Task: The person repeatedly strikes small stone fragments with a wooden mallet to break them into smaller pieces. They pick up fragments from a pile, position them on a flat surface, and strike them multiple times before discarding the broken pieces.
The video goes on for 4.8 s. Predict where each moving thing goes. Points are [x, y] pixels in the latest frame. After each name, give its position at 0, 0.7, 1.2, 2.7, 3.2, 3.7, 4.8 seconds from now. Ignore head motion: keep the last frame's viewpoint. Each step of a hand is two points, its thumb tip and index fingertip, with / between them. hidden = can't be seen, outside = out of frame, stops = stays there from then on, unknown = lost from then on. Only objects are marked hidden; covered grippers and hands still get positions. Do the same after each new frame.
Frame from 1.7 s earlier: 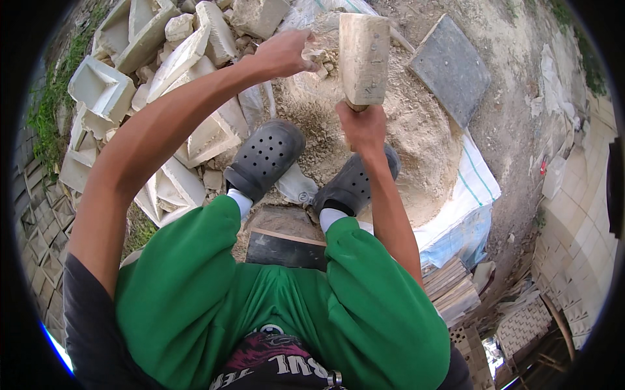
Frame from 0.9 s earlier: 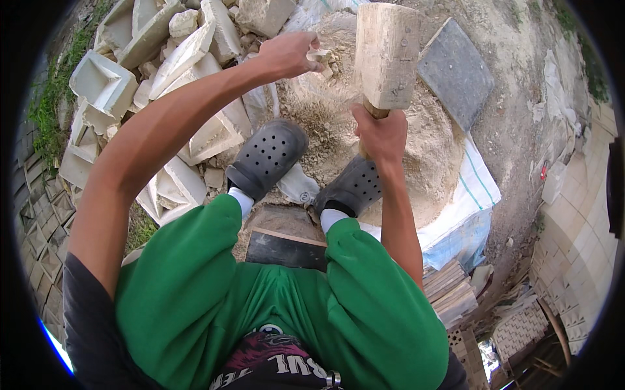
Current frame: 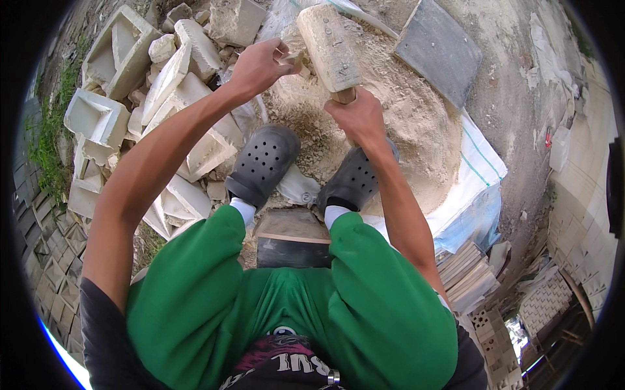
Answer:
wooden mallet: [331, 57] [354, 63] [362, 70] [344, 70] [348, 70] [339, 67] [343, 61]
small pale stone fragment: [293, 51] [289, 61] [300, 57] [272, 51] [278, 54] [286, 51] [269, 63]
left hand: [298, 70]/[281, 52] [293, 73]/[288, 51] [301, 72]/[297, 47] [275, 64]/[253, 53] [286, 67]/[257, 66] [294, 64]/[269, 50] [281, 72]/[264, 58]
right hand: [330, 104]/[340, 98] [337, 107]/[343, 106] [343, 108]/[346, 111] [328, 106]/[340, 108] [329, 106]/[336, 109] [327, 109]/[334, 106] [335, 102]/[354, 95]

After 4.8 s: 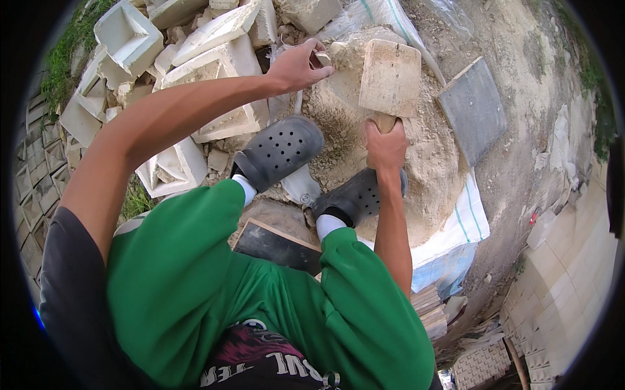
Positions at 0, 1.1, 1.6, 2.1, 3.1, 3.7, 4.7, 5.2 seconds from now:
wooden mallet: [390, 86] [388, 84] [384, 88] [420, 107] [382, 86] [386, 89] [378, 91] [374, 93]
small pale stone fragment: [322, 58] [322, 60] [320, 63] [326, 79] [322, 68] [324, 65] [321, 66] [317, 69]
left hand: [331, 71]/[319, 52] [333, 73]/[317, 54] [329, 74]/[316, 57] [334, 93]/[316, 77] [328, 81]/[314, 62] [323, 81]/[311, 65] [320, 83]/[314, 65] [326, 81]/[314, 71]
right hand: [368, 120]/[385, 121] [369, 121]/[382, 123] [368, 126]/[378, 130] [384, 133]/[389, 134] [358, 124]/[371, 123] [366, 126]/[378, 126] [357, 125]/[373, 123] [355, 128]/[369, 126]

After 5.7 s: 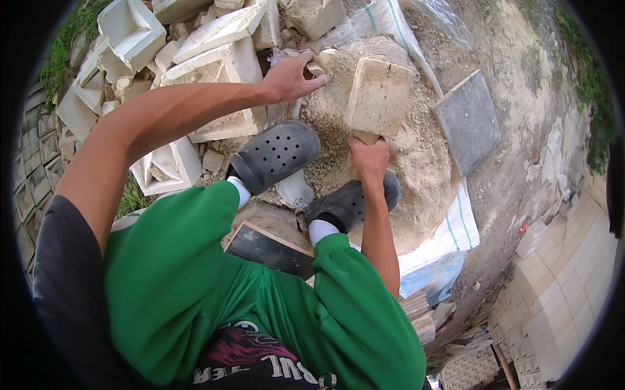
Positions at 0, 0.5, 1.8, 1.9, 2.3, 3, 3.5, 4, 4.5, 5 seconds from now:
wooden mallet: [377, 102] [382, 102] [396, 110] [407, 114] [392, 103] [408, 122] [427, 123] [443, 117] [421, 118] [423, 111]
small pale stone fragment: [315, 68] [322, 65] [349, 66] [355, 70] [352, 66] [360, 80] [356, 83] [355, 83] stops
left hand: [326, 80]/[314, 68] [329, 78]/[314, 66] [341, 79]/[328, 65] [348, 82]/[339, 64] [351, 76]/[351, 54] [346, 83]/[350, 69] [337, 96]/[341, 82] [340, 95]/[347, 75] [337, 93]/[343, 78] [336, 93]/[341, 79]
right hand: [353, 137]/[365, 139] [357, 136]/[368, 140] [362, 140]/[369, 143] [369, 140]/[377, 142] [362, 133]/[371, 136] [361, 141]/[372, 135] [376, 138]/[388, 131] [378, 139]/[385, 138] [369, 144]/[370, 145] [369, 140]/[370, 142]

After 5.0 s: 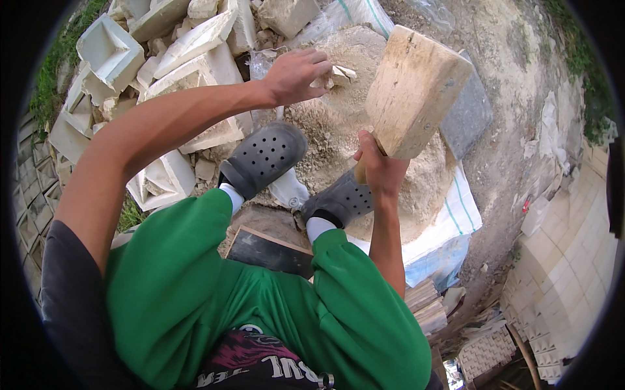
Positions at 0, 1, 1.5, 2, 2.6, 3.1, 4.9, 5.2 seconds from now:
wooden mallet: [413, 99] [381, 93] [377, 86] [380, 83] [396, 91] [376, 84] [418, 78] [374, 77]
small pale stone fragment: [337, 76] [332, 79] [330, 78] [332, 79] [331, 78] [328, 77] [333, 66] [324, 67]
left hand: [322, 89]/[326, 74] [322, 88]/[327, 76] [322, 87]/[327, 75] [323, 89]/[328, 75] [320, 91]/[329, 74] [318, 89]/[328, 76] [324, 74]/[332, 62] [316, 76]/[322, 65]
right hand: [360, 134]/[361, 135] [359, 134]/[362, 137] [361, 129]/[366, 131] [366, 128]/[371, 133] [372, 131]/[377, 132] [358, 128]/[365, 128] [370, 116]/[374, 115] [358, 120]/[367, 122]

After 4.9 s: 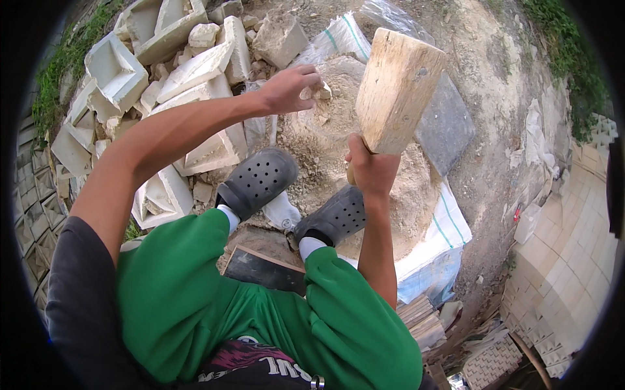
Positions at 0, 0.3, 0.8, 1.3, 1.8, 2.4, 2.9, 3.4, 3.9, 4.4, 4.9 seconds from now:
wooden mallet: [394, 98] [356, 100] [347, 101] [347, 116] [381, 137] [372, 114] [390, 118] [380, 108] [378, 108] [376, 125] [357, 107]
small pale stone fragment: [318, 92] [310, 92] [309, 91] [301, 91] [313, 115] [312, 107] [311, 106] [312, 107] [312, 107] [313, 91] [305, 93]
left hand: [311, 99]/[318, 88] [303, 102]/[308, 91] [304, 101]/[311, 89] [297, 104]/[300, 90] [306, 130]/[308, 117] [303, 119]/[308, 110] [301, 117]/[310, 108] [302, 118]/[313, 107] [301, 119]/[312, 108] [303, 102]/[313, 91] [294, 106]/[305, 95]
right hand: [352, 136]/[356, 135] [343, 141]/[351, 142] [337, 142]/[341, 144] [332, 151]/[336, 156] [352, 165]/[354, 169] [336, 153]/[343, 145] [342, 155]/[347, 146] [342, 147]/[347, 146] [336, 146]/[345, 143] [352, 157]/[354, 162] [328, 145]/[337, 138]

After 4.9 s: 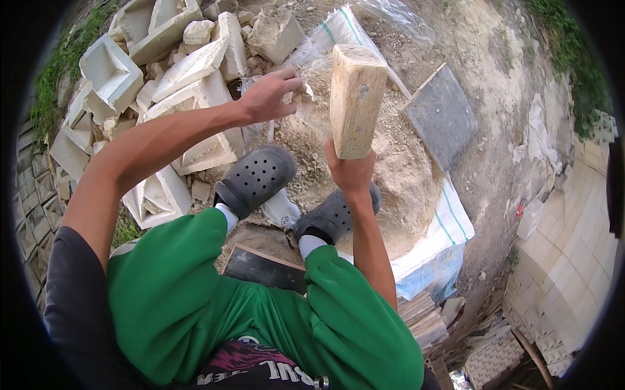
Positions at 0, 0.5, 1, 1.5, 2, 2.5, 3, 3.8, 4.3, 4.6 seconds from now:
wooden mallet: [356, 104] [366, 112] [377, 118] [387, 109] [376, 119] [355, 116] [340, 127] [367, 108] [361, 118] [358, 119]
small pale stone fragment: [303, 91] [303, 98] [307, 107] [303, 112] [289, 98] [290, 102] [280, 106] [295, 96] [324, 95] [324, 91]
left hand: [292, 104]/[303, 93] [289, 109]/[301, 96] [295, 121]/[306, 110] [293, 124]/[302, 113] [279, 110]/[288, 96] [285, 115]/[289, 99] [279, 122]/[280, 105] [288, 108]/[292, 93] [318, 105]/[328, 88] [315, 105]/[325, 83]
right hand: [327, 145]/[335, 137] [325, 152]/[333, 141] [335, 160]/[344, 155] [341, 149]/[348, 141] [329, 160]/[338, 155] [324, 160]/[332, 151] [322, 168]/[332, 156] [347, 149]/[354, 150] [339, 150]/[341, 154] [334, 149]/[341, 151]

